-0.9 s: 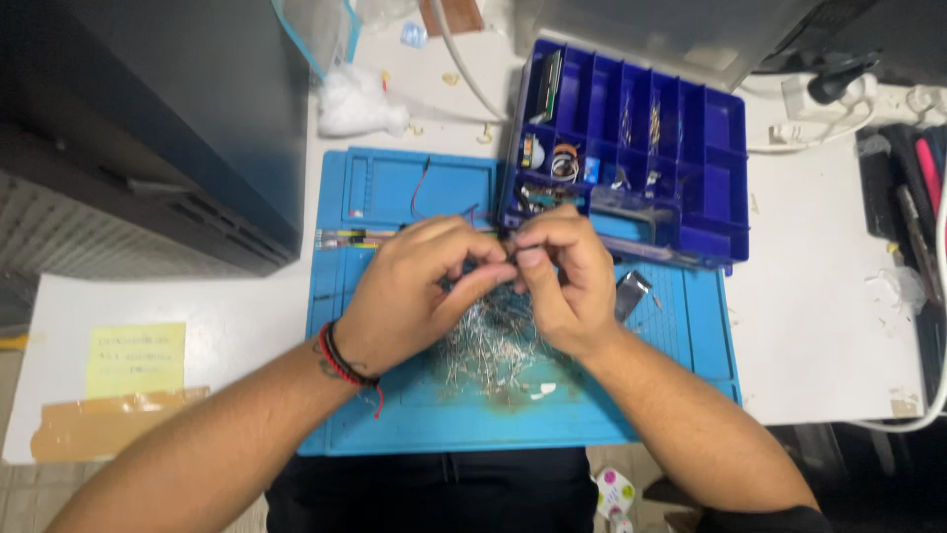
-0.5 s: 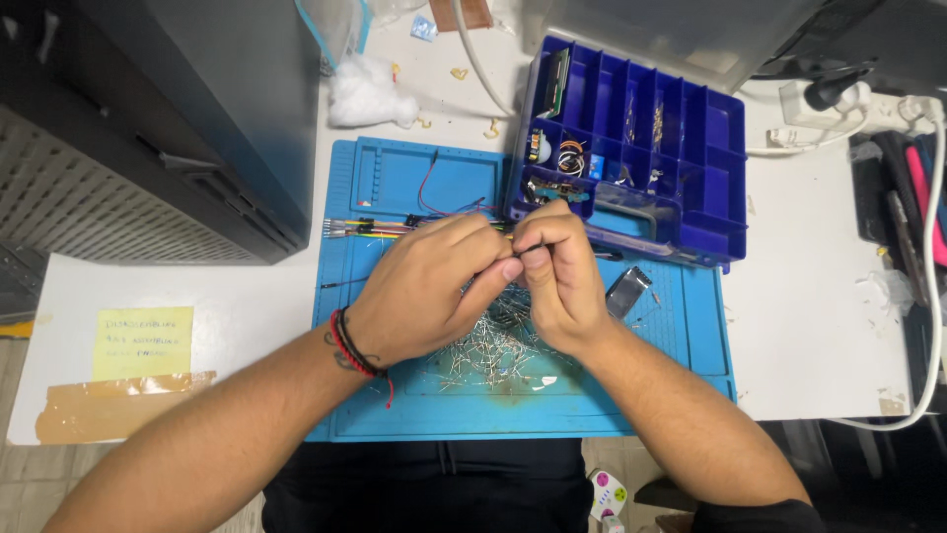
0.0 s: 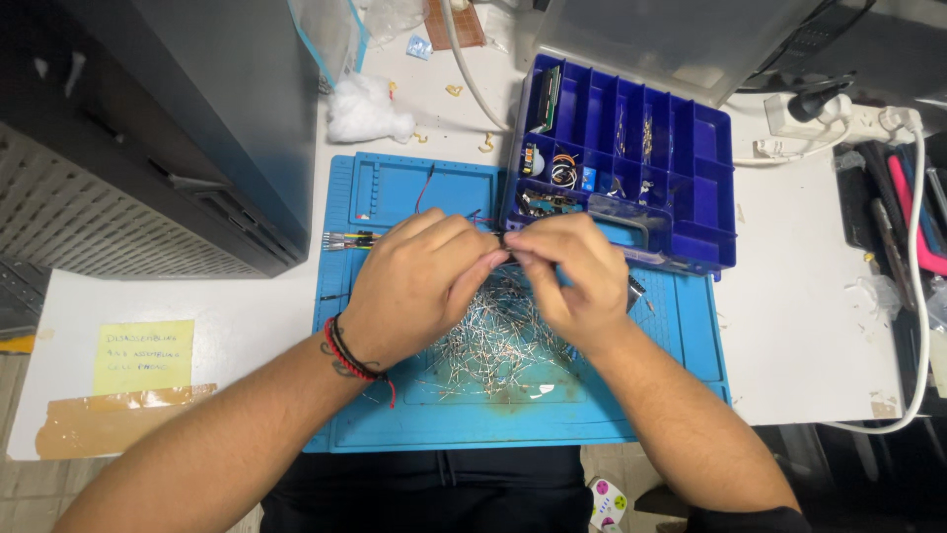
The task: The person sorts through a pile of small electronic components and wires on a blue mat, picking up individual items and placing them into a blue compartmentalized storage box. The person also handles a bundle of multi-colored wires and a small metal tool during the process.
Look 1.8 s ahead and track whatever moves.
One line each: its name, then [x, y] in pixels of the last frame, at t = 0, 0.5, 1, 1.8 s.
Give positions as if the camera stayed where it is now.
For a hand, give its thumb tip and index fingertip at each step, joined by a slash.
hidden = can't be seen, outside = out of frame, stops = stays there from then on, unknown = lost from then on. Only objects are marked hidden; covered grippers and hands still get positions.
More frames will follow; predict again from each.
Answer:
small dark electronic component: [503, 240] [598, 162] hidden hidden
left hand: [495, 255]/[498, 255] [499, 255]/[488, 245] [465, 233]/[457, 247] [424, 220]/[428, 188]
right hand: [520, 242]/[507, 236] [610, 166]/[604, 155] [572, 157]/[564, 148] [550, 193]/[566, 182]

